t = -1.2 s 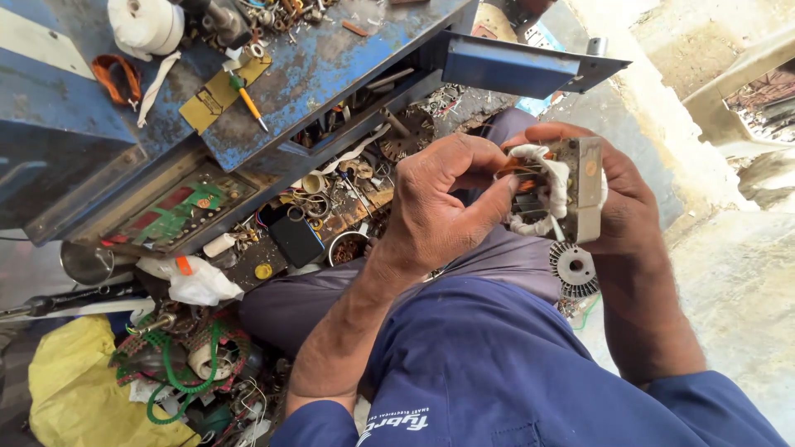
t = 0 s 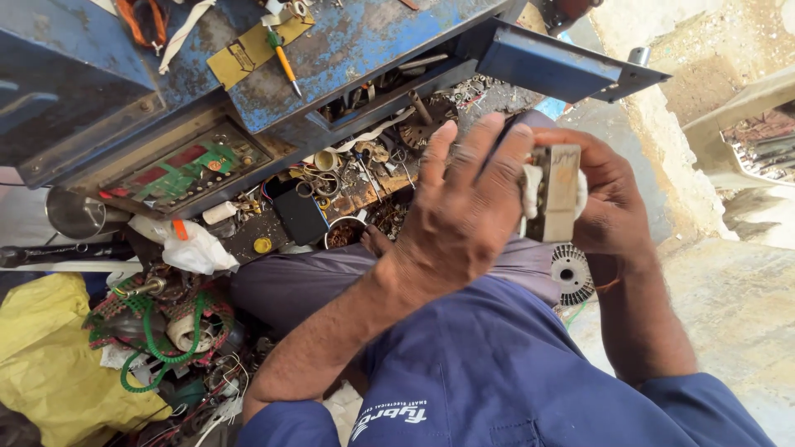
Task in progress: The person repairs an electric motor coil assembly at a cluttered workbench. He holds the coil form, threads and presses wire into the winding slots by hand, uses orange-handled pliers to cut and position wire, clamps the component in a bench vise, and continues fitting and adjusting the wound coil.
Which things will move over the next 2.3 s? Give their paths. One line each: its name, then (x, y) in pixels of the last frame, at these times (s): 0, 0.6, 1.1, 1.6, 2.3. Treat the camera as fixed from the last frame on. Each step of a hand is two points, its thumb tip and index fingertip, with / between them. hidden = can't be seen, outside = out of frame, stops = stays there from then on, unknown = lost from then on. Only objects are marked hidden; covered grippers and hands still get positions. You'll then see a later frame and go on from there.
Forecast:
motor stator with white-wrapped coil: (554, 192) (560, 182) (537, 197) (550, 191) (540, 211)
left hand: (524, 190)/(510, 165) (499, 208)/(490, 163) (486, 186)/(486, 166) (506, 205)/(493, 159) (490, 184)/(469, 126)
right hand: (547, 196)/(541, 150) (553, 179)/(558, 124) (529, 189)/(539, 154) (559, 193)/(534, 140) (555, 175)/(519, 160)

